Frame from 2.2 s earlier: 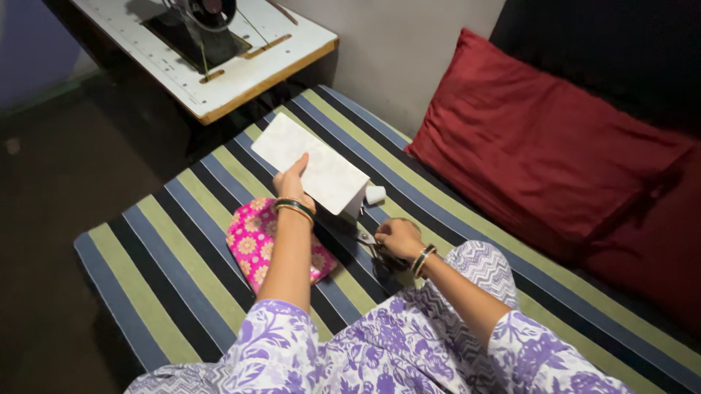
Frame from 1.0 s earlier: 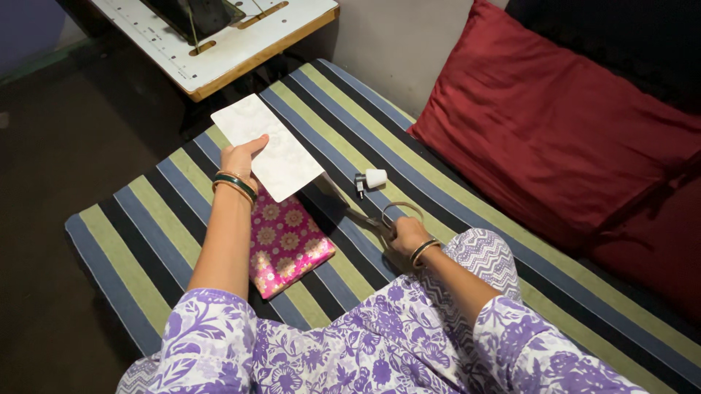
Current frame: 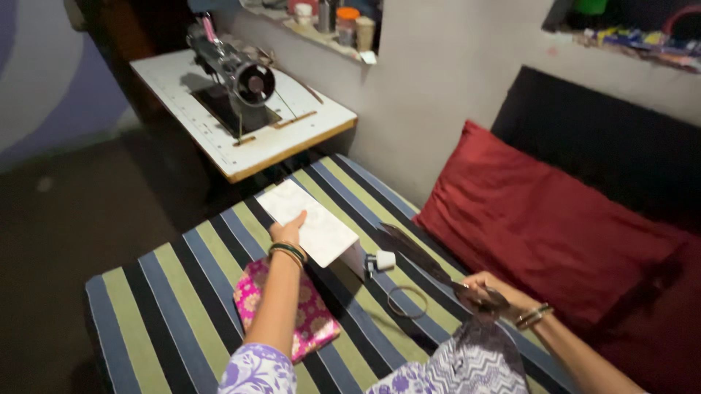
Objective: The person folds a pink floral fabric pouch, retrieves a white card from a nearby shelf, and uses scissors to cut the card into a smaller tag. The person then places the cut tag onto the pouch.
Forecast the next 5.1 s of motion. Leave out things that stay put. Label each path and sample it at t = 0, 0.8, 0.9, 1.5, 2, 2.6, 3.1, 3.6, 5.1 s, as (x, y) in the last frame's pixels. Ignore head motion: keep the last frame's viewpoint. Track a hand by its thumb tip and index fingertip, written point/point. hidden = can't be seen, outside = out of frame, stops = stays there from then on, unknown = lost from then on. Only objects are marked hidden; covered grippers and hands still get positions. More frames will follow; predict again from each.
white paper envelope: (312, 224) (326, 214) stops
large metal scissors: (444, 278) (412, 290) (411, 282) (404, 269) (404, 271) (405, 272) (406, 273) (405, 273) (391, 264)
left hand: (306, 212)/(296, 207) (334, 213)/(319, 210) (335, 213)/(320, 211) (335, 216)/(321, 215) (331, 218)/(316, 217) (333, 219)/(312, 223) (333, 221)/(315, 225) (334, 221)/(315, 224) (331, 218)/(314, 219)
right hand: (486, 278)/(483, 301) (447, 292)/(435, 335) (441, 281)/(430, 324) (431, 260)/(416, 304) (431, 253)/(421, 302) (441, 249)/(428, 300) (439, 259)/(428, 303) (430, 270)/(430, 305) (412, 256)/(412, 294)

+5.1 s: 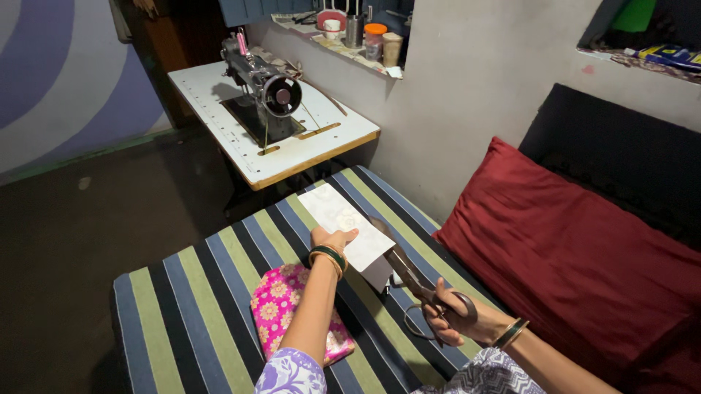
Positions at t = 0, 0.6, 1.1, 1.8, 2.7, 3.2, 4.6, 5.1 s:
white paper envelope: (349, 231) (351, 231) (351, 231) (348, 232) (356, 232) (370, 233) (375, 251) (377, 255)
large metal scissors: (419, 285) (417, 285) (415, 285) (406, 280) (416, 291) (432, 279) (398, 290) (402, 295)
left hand: (356, 232)/(339, 232) (358, 231)/(340, 234) (357, 233)/(338, 237) (355, 232)/(340, 234) (347, 220)/(341, 223) (361, 216)/(354, 212) (371, 242)/(369, 243) (372, 247)/(370, 247)
right hand: (442, 277)/(440, 317) (433, 282)/(441, 317) (428, 283)/(439, 315) (423, 271)/(424, 305) (444, 278)/(430, 321) (463, 269)/(446, 312) (401, 310)/(397, 336) (402, 315)/(402, 343)

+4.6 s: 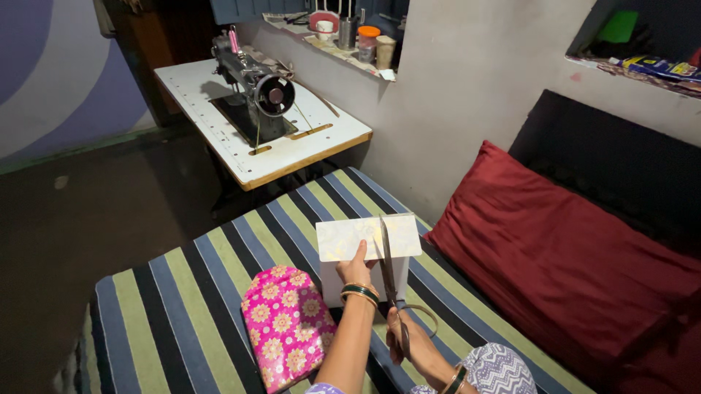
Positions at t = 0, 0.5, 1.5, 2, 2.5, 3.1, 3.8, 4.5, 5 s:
white paper envelope: (367, 250) (369, 253) (372, 254) (373, 254) (372, 254) (366, 253) (334, 202) (309, 206) (328, 206)
large metal scissors: (391, 287) (394, 292) (400, 289) (401, 292) (402, 291) (404, 305) (436, 267) (400, 240) (368, 242)
left hand: (363, 241)/(360, 242) (364, 245)/(361, 246) (369, 248)/(367, 246) (369, 248)/(368, 247) (370, 248)/(366, 247) (365, 242)/(362, 242) (334, 181)/(332, 181) (328, 223)/(327, 222) (301, 240)/(288, 227)
right hand: (394, 306)/(389, 333) (395, 312)/(394, 339) (397, 312)/(402, 339) (395, 318)/(408, 342) (395, 316)/(409, 342) (409, 327)/(414, 353) (435, 280)/(437, 307) (394, 253)/(404, 269) (362, 260)/(372, 275)

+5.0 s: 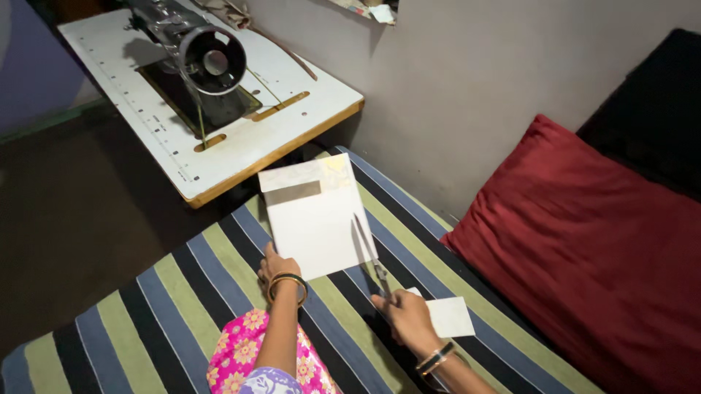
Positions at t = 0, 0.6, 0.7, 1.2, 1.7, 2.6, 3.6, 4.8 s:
white paper envelope: (318, 217) (344, 239) stops
large metal scissors: (379, 269) (360, 299) (359, 306) (359, 301) (366, 310) (371, 325) stops
small white card piece: (450, 317) (450, 317) (450, 317) (450, 317) (450, 317) (446, 320) (458, 326) (351, 382)
small white plug-in bulb: (413, 293) (413, 293) (413, 293) (413, 293) (410, 305) (419, 316) stops
left hand: (286, 260)/(267, 243) (324, 284)/(313, 270) (335, 293)/(326, 283) (359, 319)/(358, 305) (361, 312)/(359, 301) (433, 334)/(424, 323) (444, 332)/(440, 335) (351, 372)/(346, 364)
right hand: (373, 297)/(389, 316) (358, 332)/(364, 332) (355, 340)/(364, 339) (371, 340)/(378, 340) (387, 333)/(393, 314) (460, 320)/(472, 310) (466, 320)/(470, 315) (405, 354)/(403, 349)

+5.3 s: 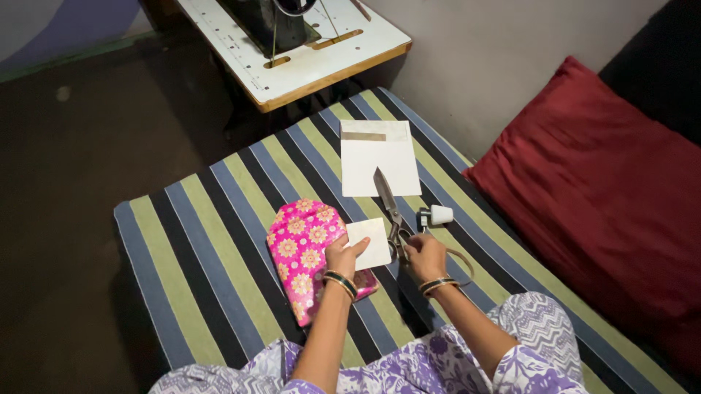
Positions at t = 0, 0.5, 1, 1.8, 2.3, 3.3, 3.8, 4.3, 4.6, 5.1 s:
large metal scissors: (394, 217) (393, 217) (396, 238) (391, 245) (399, 243) (403, 245) (404, 244) (414, 247) (418, 249) (423, 252)
small white card piece: (368, 243) (366, 240) (361, 237) (360, 226) (376, 230) (379, 231) (377, 230) (378, 231) (378, 234) (373, 237)
left hand: (368, 240)/(365, 233) (367, 238)/(365, 231) (364, 230)/(361, 224) (363, 215)/(360, 210) (379, 217)/(375, 211) (382, 219)/(378, 213) (381, 217)/(377, 208) (382, 219)/(381, 210) (382, 223)/(382, 215) (378, 227)/(382, 219)
right hand: (407, 247)/(412, 241) (385, 246)/(402, 239) (387, 246)/(395, 263) (400, 269)/(388, 288) (405, 269)/(393, 285) (407, 271)/(400, 291) (408, 270)/(407, 291) (419, 274)/(422, 296) (424, 279)/(431, 296) (437, 283)/(445, 296)

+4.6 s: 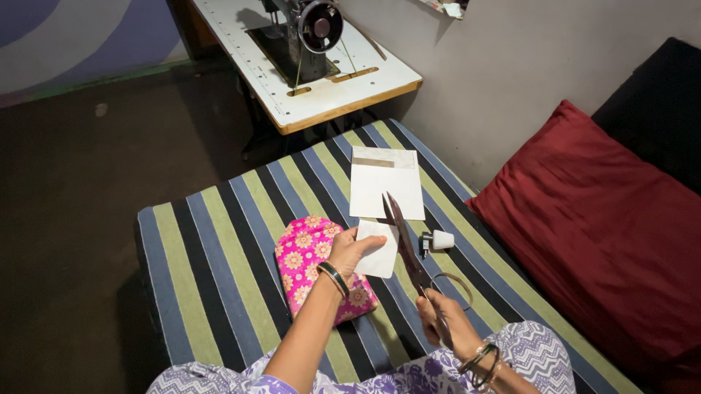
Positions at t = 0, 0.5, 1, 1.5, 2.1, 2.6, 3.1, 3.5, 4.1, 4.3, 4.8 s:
large metal scissors: (414, 267) (419, 270) (423, 275) (424, 282) (423, 289) (433, 277) (411, 236) (398, 236) (425, 230) (420, 235) (399, 289)
small white card piece: (377, 248) (372, 250) (369, 256) (364, 265) (361, 274) (363, 285) (378, 283) (373, 289) (370, 274) (370, 272) (357, 272)
left hand: (381, 240)/(383, 233) (378, 243)/(382, 237) (376, 249)/(379, 242) (371, 260)/(375, 252) (369, 269)/(373, 262) (372, 281)/(375, 276) (390, 285)/(389, 274) (376, 280)/(376, 268) (372, 290)/(373, 280) (378, 276)/(370, 268) (372, 273)/(358, 262)
right hand: (419, 296)/(425, 315) (431, 301)/(438, 315) (437, 306)/(448, 319) (442, 314)/(458, 324) (442, 323)/(454, 334) (451, 307)/(461, 324) (409, 268)/(419, 284) (390, 285)/(404, 281) (392, 277)/(405, 278) (390, 284)/(404, 288) (413, 319)/(385, 334)

